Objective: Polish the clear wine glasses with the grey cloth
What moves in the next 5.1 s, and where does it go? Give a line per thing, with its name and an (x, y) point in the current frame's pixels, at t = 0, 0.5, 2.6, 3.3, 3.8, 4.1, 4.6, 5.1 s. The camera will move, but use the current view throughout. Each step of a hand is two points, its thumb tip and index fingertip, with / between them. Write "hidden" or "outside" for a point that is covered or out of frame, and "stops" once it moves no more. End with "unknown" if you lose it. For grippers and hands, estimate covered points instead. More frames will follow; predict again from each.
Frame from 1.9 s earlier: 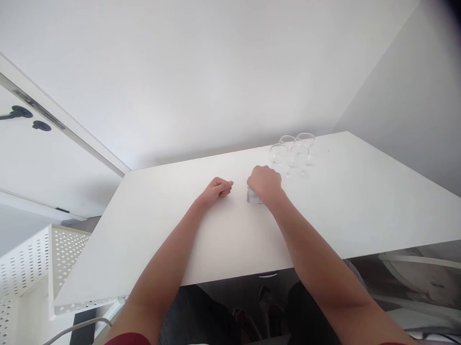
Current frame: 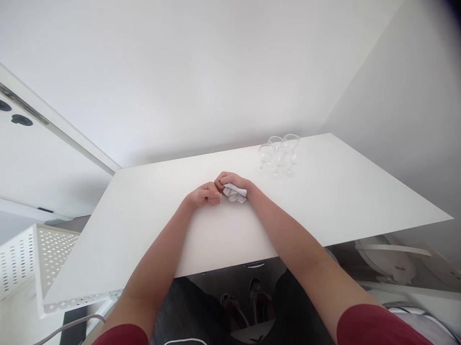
grey cloth: (235, 194) (231, 193) (242, 200) (243, 205) (241, 205) stops
bunch of clear wine glasses: (284, 153) (284, 153) (274, 157) (181, 178) (146, 199) (142, 203) (143, 205) (140, 209)
left hand: (220, 194)/(204, 194) (218, 190)/(202, 194) (269, 155)/(278, 155) (179, 179)/(183, 173) (141, 203)/(147, 194) (138, 204)/(143, 197) (139, 207)/(150, 192) (136, 208)/(150, 190)
right hand: (221, 187)/(225, 188) (219, 187)/(223, 190) (221, 200)/(228, 200) (229, 206)/(233, 207) (227, 205)/(230, 208) stops

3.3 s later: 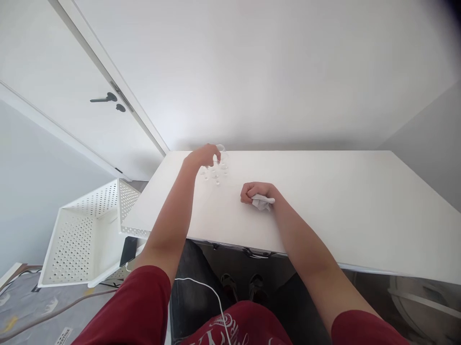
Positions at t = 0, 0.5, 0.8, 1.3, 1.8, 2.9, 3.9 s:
grey cloth: (262, 202) (261, 202) (260, 202) (259, 202) (258, 202) (257, 202) (256, 169)
bunch of clear wine glasses: (215, 168) (188, 178) (185, 180) (186, 181) (184, 184) (179, 178) (179, 178)
clear wine glass: hidden hidden hidden hidden hidden (182, 189) (223, 170)
left hand: (214, 168)/(218, 164) (185, 180)/(189, 174) (183, 180)/(187, 176) (184, 182)/(192, 173) (182, 183)/(192, 172) (189, 198)/(180, 197) (224, 175)/(224, 169)
right hand: (250, 200)/(253, 202) (248, 198)/(251, 201) (248, 198)/(250, 201) (247, 197)/(248, 200) (246, 197)/(248, 201) (246, 196)/(247, 199) (261, 165)/(261, 154)

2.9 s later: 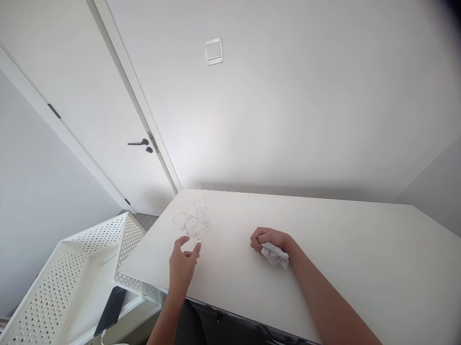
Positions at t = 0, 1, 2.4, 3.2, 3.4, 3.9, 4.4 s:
grey cloth: (274, 255) (270, 215) (275, 212) (263, 220) (267, 218) (271, 215) (268, 219)
clear wine glass: (193, 230) (236, 213) (263, 213) (259, 219) stops
left hand: (200, 242)/(189, 240) (238, 219)/(238, 212) (256, 219)/(258, 209) (255, 218)/(257, 215) (258, 219)/(257, 212) (251, 208)/(249, 211) (245, 206)/(243, 213)
right hand: (261, 246)/(263, 250) (276, 211)/(275, 199) (272, 214)/(275, 210) (277, 228)/(266, 224) (276, 222)/(267, 215) (276, 219)/(269, 215) (273, 223)/(264, 219)

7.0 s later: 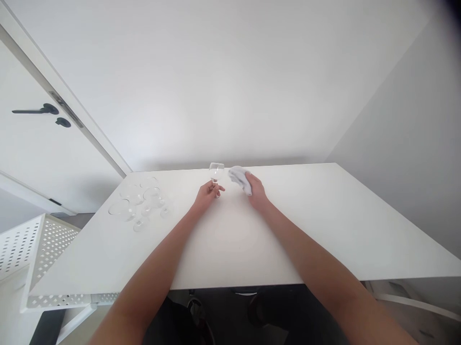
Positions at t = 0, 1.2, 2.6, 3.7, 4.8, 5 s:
grey cloth: (241, 178) (235, 191) (233, 184) (236, 189) (232, 188) (223, 201)
clear wine glass: (216, 175) (212, 177) (231, 187) (235, 190) (231, 177) (219, 185)
left hand: (221, 186)/(219, 192) (223, 190)/(213, 193) (229, 199)/(226, 207) (233, 199)/(229, 211) (211, 182)/(214, 184) (210, 179)/(221, 179)
right hand: (246, 173)/(241, 178) (243, 181)/(244, 179) (226, 193)/(234, 176) (227, 196)/(231, 186) (231, 182)/(230, 184) (223, 189)/(221, 191)

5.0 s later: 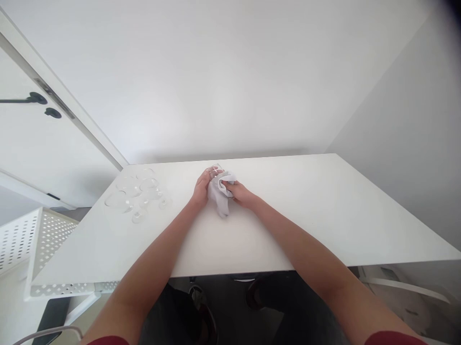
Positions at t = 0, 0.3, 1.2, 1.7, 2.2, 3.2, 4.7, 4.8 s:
grey cloth: (221, 192) (223, 189) (221, 198) (227, 196) (227, 196) (233, 179) stops
left hand: (207, 170)/(218, 170) (217, 177)/(218, 168) (213, 176)/(218, 170) (210, 174)/(218, 169) (212, 175)/(217, 169) (227, 189)/(216, 171) (223, 183)/(212, 168) (220, 180)/(209, 166)
right hand: (220, 180)/(219, 182) (217, 189)/(219, 187) (217, 188)/(217, 194) (221, 180)/(220, 193) (219, 180)/(222, 192) (234, 171)/(235, 179) (237, 167)/(236, 170) (239, 163)/(231, 169)

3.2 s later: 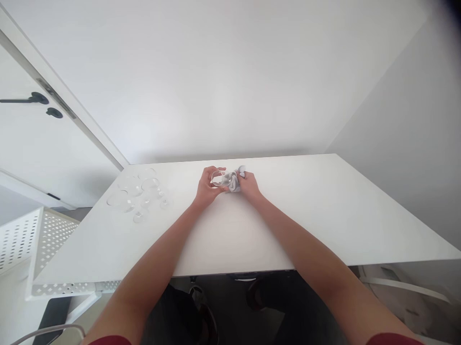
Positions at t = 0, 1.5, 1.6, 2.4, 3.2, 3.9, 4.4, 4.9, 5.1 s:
grey cloth: (234, 179) (235, 178) (232, 176) (233, 174) (222, 193) (222, 194) (276, 190) (286, 190) (287, 190)
clear wine glass: (219, 178) (217, 175) (214, 174) (211, 173) (210, 173) (221, 175) (283, 163) (291, 164) (292, 163)
left hand: (229, 189)/(217, 171) (224, 183)/(213, 167) (221, 180)/(210, 166) (210, 171)/(206, 166) (214, 174)/(206, 162) (222, 179)/(208, 160) (216, 173)/(219, 171) (215, 172)/(215, 186) (217, 174)/(213, 188)
right hand: (235, 171)/(236, 179) (238, 167)/(237, 170) (241, 163)/(232, 169) (228, 175)/(232, 174) (222, 195)/(218, 191) (227, 198)/(221, 191) (272, 186)/(271, 181) (281, 178)/(283, 181) (280, 178)/(282, 180)

